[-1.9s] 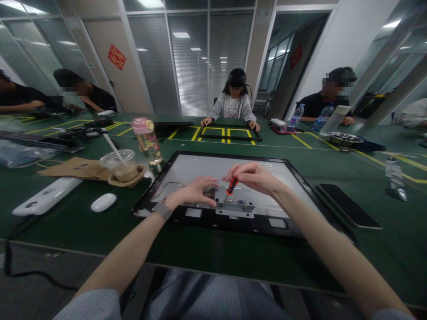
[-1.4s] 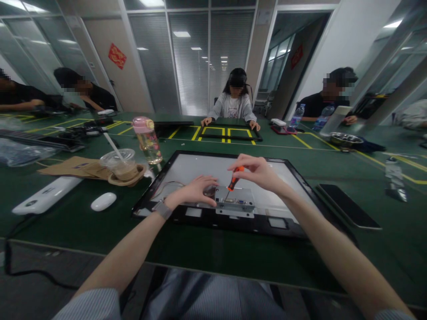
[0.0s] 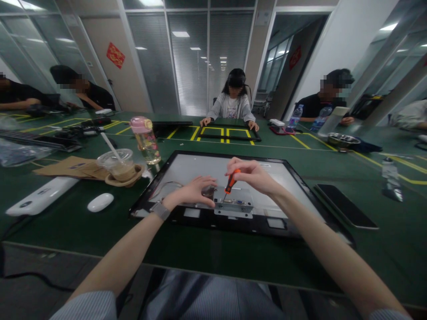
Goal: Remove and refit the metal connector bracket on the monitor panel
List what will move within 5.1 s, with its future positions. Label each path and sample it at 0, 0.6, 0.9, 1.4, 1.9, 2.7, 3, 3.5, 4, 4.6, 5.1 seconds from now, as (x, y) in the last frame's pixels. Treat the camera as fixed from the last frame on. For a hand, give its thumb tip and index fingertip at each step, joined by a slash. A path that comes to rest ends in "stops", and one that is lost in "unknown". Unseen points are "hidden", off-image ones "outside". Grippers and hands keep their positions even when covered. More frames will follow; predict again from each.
right hand: (233, 177)/(230, 177) (235, 177)/(230, 177) (234, 176)/(230, 175) (234, 178)/(227, 179) (235, 176)/(229, 176) (238, 168)/(232, 170) (239, 172)/(234, 174) (236, 173)/(230, 171) (236, 169)/(233, 171) (237, 166)/(227, 165) (236, 171)/(224, 168)

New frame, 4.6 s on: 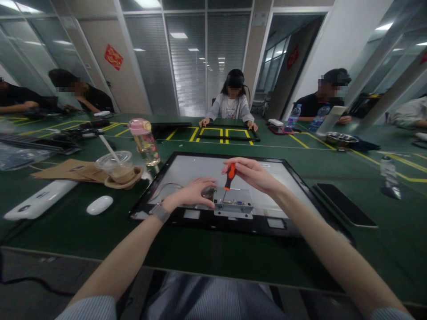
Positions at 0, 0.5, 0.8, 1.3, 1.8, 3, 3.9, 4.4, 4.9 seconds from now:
right hand: (235, 166)/(226, 165) (235, 171)/(223, 168) (235, 173)/(227, 173) (237, 169)/(227, 169) (237, 170)/(228, 168) (230, 175)/(226, 173) (232, 176)/(225, 173) (233, 180)/(225, 178) (233, 181)/(222, 174)

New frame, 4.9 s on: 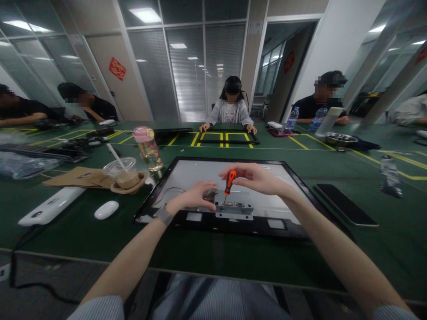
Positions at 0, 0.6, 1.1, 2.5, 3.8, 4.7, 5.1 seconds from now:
right hand: (232, 183)/(222, 177) (229, 186)/(223, 182) (229, 184)/(219, 178) (229, 183)/(220, 175) (229, 179)/(221, 165) (225, 178)/(225, 174) (225, 177)/(225, 173)

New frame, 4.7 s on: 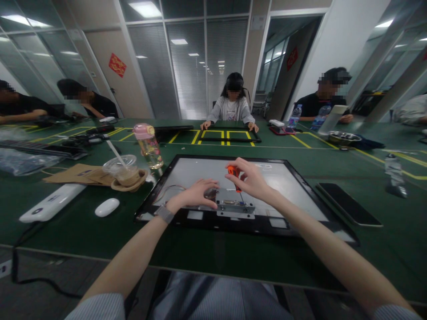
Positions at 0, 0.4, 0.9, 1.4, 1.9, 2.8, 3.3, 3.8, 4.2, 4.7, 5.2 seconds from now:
orange and black screwdriver: (237, 184) (237, 184) (242, 185) (248, 186) (250, 186) (248, 187) stops
right hand: (226, 176)/(226, 172) (227, 175)/(227, 171) (239, 168)/(237, 172) (240, 160)/(246, 173) (241, 161)/(249, 173) (244, 158)/(245, 175) (235, 164)/(243, 183) (239, 161)/(242, 180) (237, 166)/(244, 177) (239, 161)/(243, 175) (235, 170)/(244, 182)

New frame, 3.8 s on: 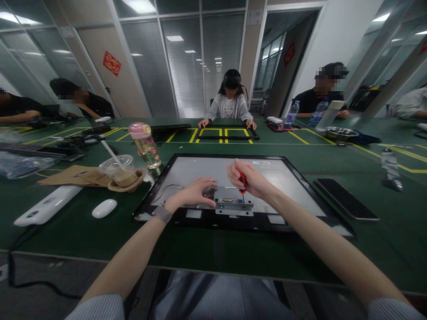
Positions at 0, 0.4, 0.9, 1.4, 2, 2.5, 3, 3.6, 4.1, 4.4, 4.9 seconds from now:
orange and black screwdriver: (243, 187) (244, 186) (245, 185) (244, 185) (252, 186) stops
right hand: (236, 159)/(239, 178) (234, 164)/(242, 175) (236, 159)/(241, 173) (232, 168)/(242, 180) (249, 177)/(250, 175) (249, 185)/(251, 181) (256, 184)/(253, 180) (244, 172)/(249, 172) (257, 177)/(254, 171) (258, 174)/(250, 166) (258, 181)/(250, 171)

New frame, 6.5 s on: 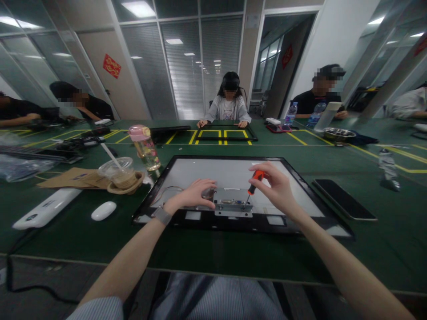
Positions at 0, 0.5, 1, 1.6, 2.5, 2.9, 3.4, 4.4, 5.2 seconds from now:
orange and black screwdriver: (252, 188) (247, 183) (234, 189) (232, 188) (234, 187) (240, 183) (270, 172) (271, 177) (257, 175)
left hand: (215, 208)/(218, 189) (215, 209)/(218, 190) (214, 209)/(218, 190) (214, 208)/(218, 190) (215, 209)/(218, 190) (215, 209)/(218, 189) (230, 210)/(234, 211) (223, 208)/(224, 209) (218, 209)/(219, 213)
right hand: (252, 180)/(248, 170) (247, 175)/(247, 159) (236, 182)/(239, 169) (235, 182)/(238, 169) (236, 178)/(243, 169) (243, 174)/(251, 166) (276, 164)/(279, 170) (270, 169)/(274, 172) (266, 164)/(271, 168)

